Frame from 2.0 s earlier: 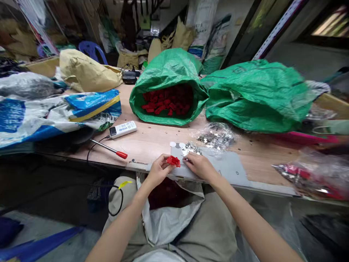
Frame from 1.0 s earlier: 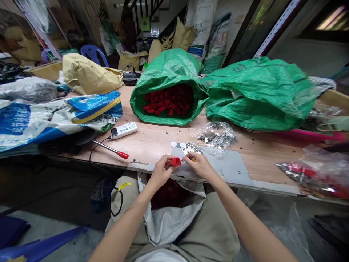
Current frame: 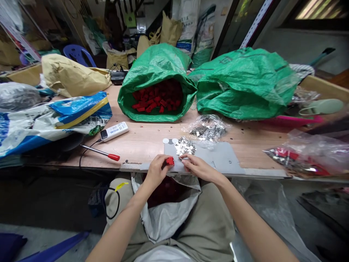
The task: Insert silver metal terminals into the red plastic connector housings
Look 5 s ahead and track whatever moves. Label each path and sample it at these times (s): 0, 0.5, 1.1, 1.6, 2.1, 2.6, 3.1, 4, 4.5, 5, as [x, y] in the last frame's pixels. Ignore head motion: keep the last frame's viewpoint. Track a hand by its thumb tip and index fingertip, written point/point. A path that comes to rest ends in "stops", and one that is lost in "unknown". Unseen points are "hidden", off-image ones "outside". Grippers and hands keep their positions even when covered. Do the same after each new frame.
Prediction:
red plastic connector housing: [170, 161] [170, 160] [171, 160] [171, 160] [171, 160] [171, 160] [164, 161] [158, 184] hidden hidden
small yellow-handled insertion tool: [183, 159] [181, 161] [181, 161] [180, 162] [180, 161] [178, 162] [180, 172] [178, 163] [169, 116] hidden
left hand: [171, 164]/[172, 159] [171, 164]/[172, 158] [171, 163]/[173, 157] [171, 164]/[174, 158] [171, 163]/[174, 157] [171, 163]/[174, 157] [160, 158]/[161, 156] [156, 185]/[151, 187] [167, 201]/[167, 187] [169, 184]/[170, 173]
right hand: [182, 160]/[179, 162] [181, 162]/[180, 165] [180, 162]/[178, 164] [181, 163]/[180, 167] [179, 162]/[179, 165] [179, 163]/[180, 166] [180, 172]/[175, 160] [175, 160]/[173, 152] [165, 119]/[167, 118] unknown

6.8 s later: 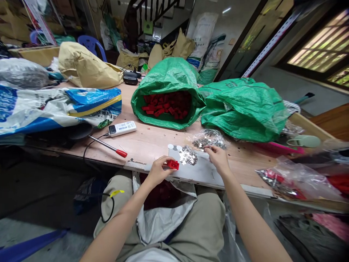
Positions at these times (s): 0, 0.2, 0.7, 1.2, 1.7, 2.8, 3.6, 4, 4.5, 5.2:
red plastic connector housing: [173, 164] [173, 164] [173, 164] [174, 166] [172, 165] [194, 178] [173, 158] [170, 157] [170, 158] [174, 163]
small yellow-handled insertion tool: [210, 148] [203, 160] [197, 161] [188, 163] [185, 166] [201, 179] [187, 160] [184, 148] [186, 155] [184, 164]
left hand: [176, 169]/[175, 162] [176, 169]/[174, 160] [177, 168]/[174, 161] [178, 168]/[174, 163] [177, 167]/[173, 163] [192, 179]/[198, 180] [176, 164]/[174, 155] [174, 160]/[171, 153] [174, 161]/[172, 153] [175, 167]/[178, 161]
right hand: [205, 148]/[203, 148] [200, 155]/[197, 155] [190, 159]/[190, 163] [179, 160]/[183, 166] [175, 162]/[179, 166] [193, 176]/[193, 183] [179, 157]/[180, 162] [182, 151]/[181, 152] [177, 155]/[180, 160] [177, 165]/[179, 170]

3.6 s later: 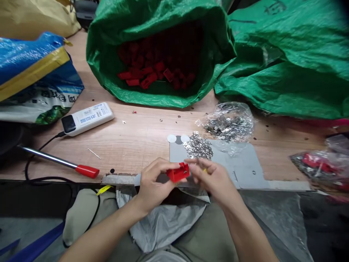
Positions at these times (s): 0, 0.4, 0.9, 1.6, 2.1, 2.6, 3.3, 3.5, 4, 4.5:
red plastic connector housing: [178, 172] [172, 167] [172, 168] [179, 172] [182, 173] [182, 173] [182, 174] [182, 173] [177, 174] [178, 229]
small yellow-handled insertion tool: [202, 167] [193, 139] [199, 161] [194, 169] [203, 180] [200, 178] [198, 178] [198, 179] [206, 177] [206, 258]
left hand: [184, 180]/[180, 168] [179, 172]/[174, 162] [178, 172]/[176, 160] [181, 178]/[185, 169] [183, 177]/[188, 167] [183, 177]/[188, 167] [183, 177]/[187, 168] [183, 177]/[187, 168] [187, 177]/[173, 162] [183, 223]/[177, 210]
right hand: [188, 164]/[187, 167] [189, 144]/[188, 145] [184, 162]/[188, 166] [183, 172]/[187, 177] [196, 179]/[193, 180] [194, 177]/[192, 179] [193, 177]/[193, 181] [193, 178]/[193, 182] [204, 184]/[196, 172] [207, 253]/[196, 253]

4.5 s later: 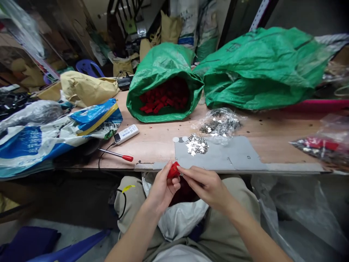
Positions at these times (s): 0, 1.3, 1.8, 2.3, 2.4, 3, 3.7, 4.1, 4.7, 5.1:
red plastic connector housing: hidden hidden hidden [178, 146] [178, 148] [177, 150] [177, 151] [176, 152] [175, 152] [177, 155]
small yellow-handled insertion tool: [184, 175] hidden hidden [236, 129] [235, 128] [219, 132] [206, 139] [192, 150] [186, 150] [190, 151]

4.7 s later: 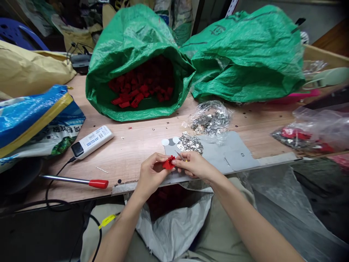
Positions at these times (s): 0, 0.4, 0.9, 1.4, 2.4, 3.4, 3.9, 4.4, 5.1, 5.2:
red plastic connector housing: [169, 164] [173, 168] [178, 175] [175, 169] stops
small yellow-handled insertion tool: [182, 157] [188, 161] [192, 166] [201, 160] [186, 158] [187, 161] [187, 161] [190, 169] [194, 171] [194, 171]
left hand: [174, 168]/[167, 164] [173, 172]/[170, 169] [180, 179]/[173, 175] [176, 173]/[175, 168] [177, 173]/[174, 166] [177, 173]/[174, 167] [176, 173]/[174, 167] [177, 173]/[178, 165] stops
right hand: [171, 162]/[178, 166] [176, 164]/[182, 169] [182, 173]/[183, 174] [192, 158]/[190, 159] [185, 158]/[187, 162] [180, 164]/[185, 170] [180, 164]/[182, 169] [190, 169]/[185, 169] [189, 170]/[186, 172] [189, 170]/[187, 172]

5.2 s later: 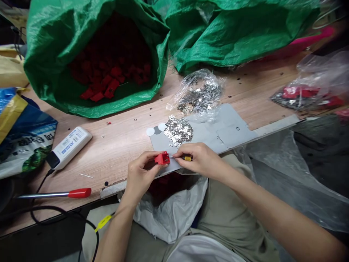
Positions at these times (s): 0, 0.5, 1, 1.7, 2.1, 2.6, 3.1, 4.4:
red plastic connector housing: [162, 159] [163, 159] [164, 158] [164, 158] [164, 159] [162, 158] [163, 157] [146, 211]
small yellow-handled insertion tool: [183, 158] [183, 158] [182, 156] [174, 159] [178, 152] [176, 155] [173, 155] [171, 216]
left hand: [165, 164]/[162, 154] [165, 164]/[163, 154] [165, 164]/[164, 154] [165, 163]/[164, 153] [168, 164]/[164, 152] [167, 165]/[163, 153] [167, 164]/[164, 153] [132, 213]/[152, 202]
right hand: [178, 157]/[175, 160] [177, 157]/[175, 161] [178, 156]/[176, 160] [176, 159]/[177, 163] [177, 156]/[177, 157] [177, 158]/[175, 162] [176, 158]/[176, 162] [171, 224]/[151, 204]

